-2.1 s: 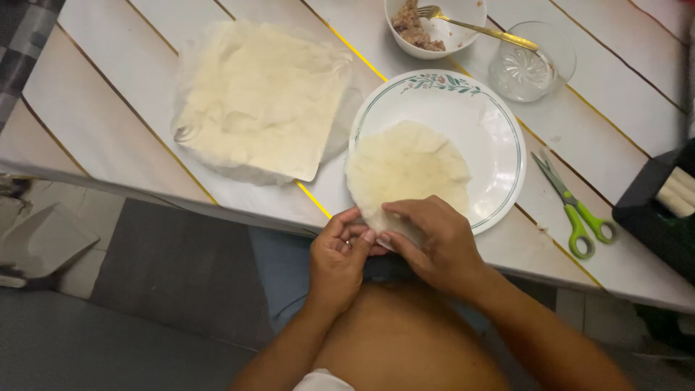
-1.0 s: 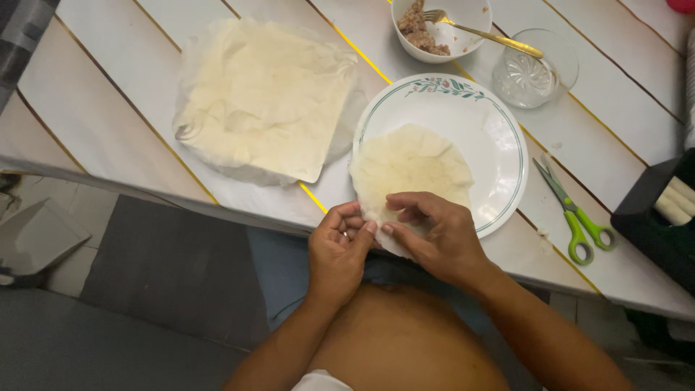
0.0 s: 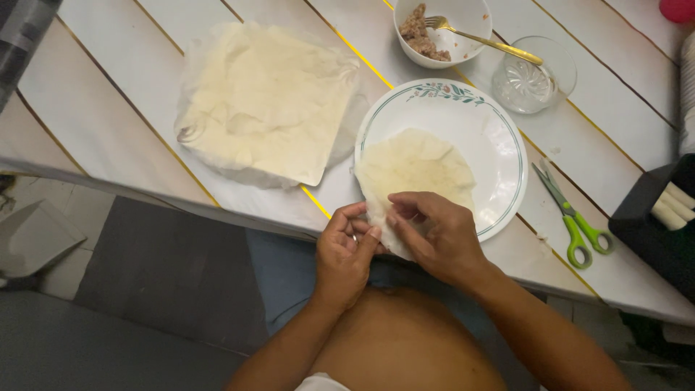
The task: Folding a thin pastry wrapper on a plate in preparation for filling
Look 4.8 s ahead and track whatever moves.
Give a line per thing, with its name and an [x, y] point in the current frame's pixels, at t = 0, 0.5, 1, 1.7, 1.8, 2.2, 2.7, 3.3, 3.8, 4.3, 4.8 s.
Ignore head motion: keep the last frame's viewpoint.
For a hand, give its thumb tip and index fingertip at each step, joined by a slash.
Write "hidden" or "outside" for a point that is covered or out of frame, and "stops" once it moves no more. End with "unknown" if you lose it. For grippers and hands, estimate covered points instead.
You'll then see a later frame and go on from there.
thin round pastry wrapper: [413, 187] [415, 193] [425, 194] [424, 178] [423, 175] [423, 179] [420, 178] [419, 181] [422, 180] [427, 176] [429, 178]
left hand: [376, 229]/[368, 207] [383, 229]/[369, 206] [393, 207]/[368, 179] [422, 247]/[416, 216] [423, 247]/[414, 214] [425, 246]/[416, 215] [429, 249]/[412, 209] [425, 245]/[407, 204] [427, 244]/[409, 205] [436, 238]/[416, 191] [446, 255]/[425, 206]
right hand: [394, 218]/[394, 200] [416, 214]/[410, 202] [437, 217]/[434, 191] [420, 199]/[422, 191] [412, 198]/[413, 188] [423, 182]/[426, 181] [406, 187]/[415, 167] [418, 163]/[422, 169] [437, 151]/[439, 165] [423, 176]/[429, 162] [440, 159]/[444, 162]

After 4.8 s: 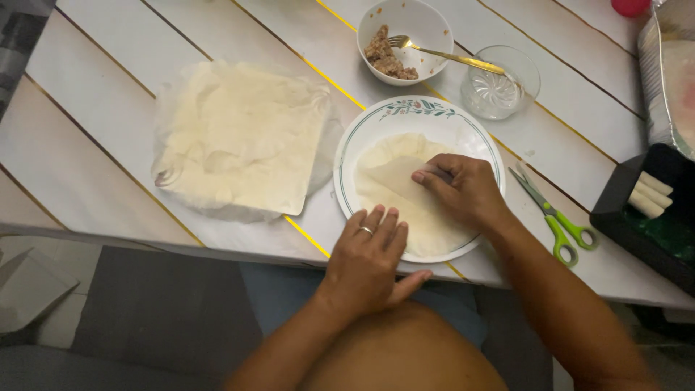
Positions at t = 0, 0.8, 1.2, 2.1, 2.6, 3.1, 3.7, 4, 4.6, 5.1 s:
left hand: [433, 270]/[408, 224] [424, 258]/[399, 213] [425, 257]/[401, 214] [415, 248]/[391, 201] [417, 251]/[392, 204] [418, 236]/[391, 189] [411, 228]/[386, 179] [412, 228]/[386, 180] [409, 225]/[386, 179] [402, 220]/[384, 168]
right hand: [418, 174]/[423, 176] [411, 175]/[418, 177] [418, 170]/[423, 176] [402, 167]/[411, 165] [421, 154]/[432, 162] [420, 156]/[427, 160] [415, 154]/[423, 152] [422, 147]/[432, 150] [424, 145]/[436, 142] [387, 149]/[395, 143]

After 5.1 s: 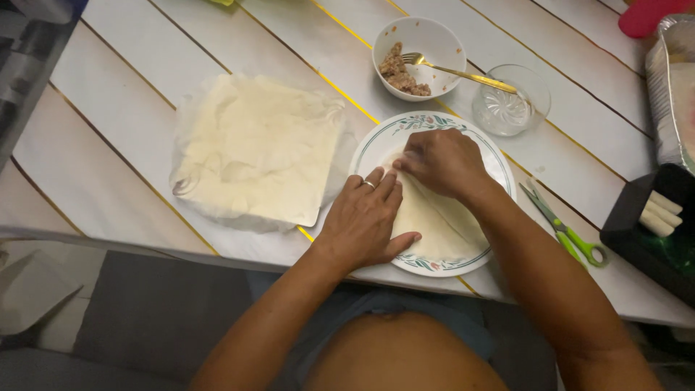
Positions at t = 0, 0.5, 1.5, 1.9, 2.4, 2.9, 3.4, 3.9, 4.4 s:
left hand: [417, 235]/[399, 183] [418, 234]/[398, 185] [421, 249]/[403, 202] [420, 247]/[403, 204] [418, 245]/[403, 205] [418, 246]/[399, 213] [419, 245]/[400, 209] [420, 244]/[397, 202] [420, 246]/[403, 204]
right hand: [401, 164]/[409, 158] [420, 151]/[420, 151] [394, 175]/[397, 173] [404, 177]/[406, 170] [414, 170]/[414, 167] [417, 171]/[417, 165] [416, 169]/[411, 168] [425, 165]/[421, 166] [411, 171]/[407, 164]

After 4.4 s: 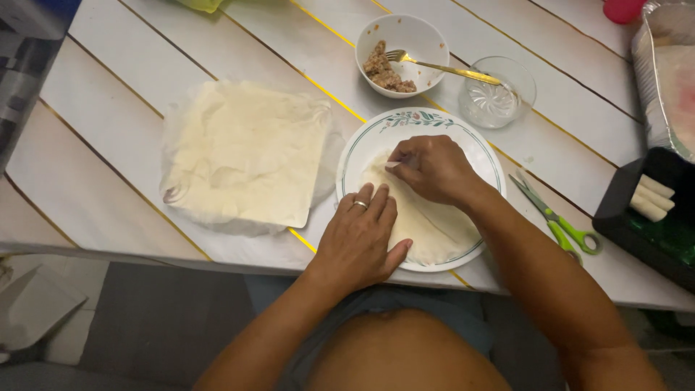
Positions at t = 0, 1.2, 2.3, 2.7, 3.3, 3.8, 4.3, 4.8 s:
left hand: [410, 242]/[392, 202] [376, 180]/[367, 172] [369, 169]/[365, 170] [379, 184]/[384, 180] [397, 211]/[390, 195] [397, 211]/[392, 195] stops
right hand: [399, 168]/[395, 161] [399, 168]/[393, 169] [405, 165]/[398, 168] [396, 165]/[395, 166] [403, 162]/[404, 161] [411, 156]/[413, 157] [397, 170]/[401, 161] [412, 163]/[413, 162]

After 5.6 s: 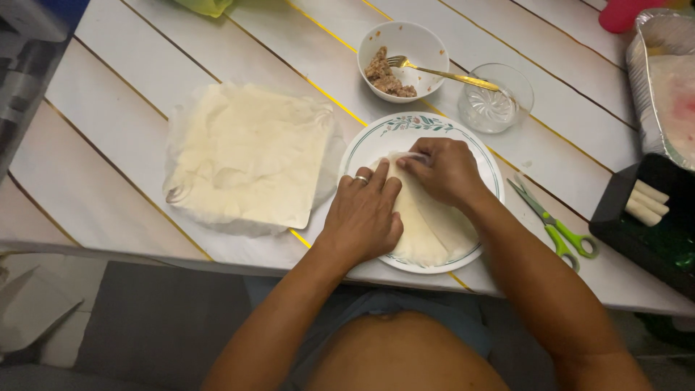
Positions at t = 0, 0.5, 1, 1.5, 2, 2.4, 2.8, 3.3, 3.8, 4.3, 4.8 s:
thin round pastry wrapper: [426, 210] [427, 206] [431, 206] [433, 205] [433, 203] [435, 205] [436, 205] [408, 194] [422, 198] [420, 199] [418, 204]
left hand: [396, 218]/[394, 187] [397, 217]/[393, 189] [397, 217]/[404, 175] [398, 216]/[404, 177] [397, 216]/[403, 175] [397, 216]/[403, 176] [396, 220]/[397, 181] [440, 278]/[428, 263] [414, 242]/[407, 211] [412, 243]/[397, 205] [410, 243]/[399, 207]
right hand: [407, 163]/[410, 163] [420, 157]/[421, 155] [423, 170]/[434, 164] [441, 166]/[444, 172] [449, 161]/[451, 170] [456, 162]/[460, 169] [438, 162]/[439, 165] [414, 169]/[421, 177] [404, 176]/[411, 158] [413, 160]/[417, 160] [392, 179]/[399, 171]

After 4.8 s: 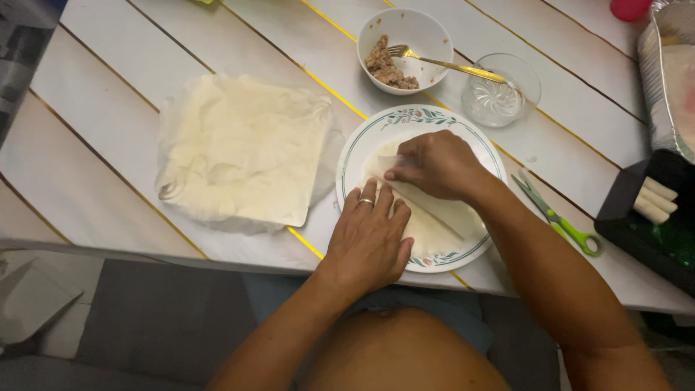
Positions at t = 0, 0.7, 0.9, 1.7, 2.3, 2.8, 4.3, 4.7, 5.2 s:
left hand: [411, 241]/[400, 204] [410, 241]/[400, 206] [410, 240]/[400, 205] [411, 242]/[401, 191] stops
right hand: [393, 175]/[400, 167] [414, 155]/[419, 152] [418, 151]/[422, 150] [406, 180]/[420, 163] [420, 167]/[428, 160] [418, 170]/[424, 156] [418, 150]/[423, 153] [421, 150]/[428, 151] [429, 146]/[433, 151]

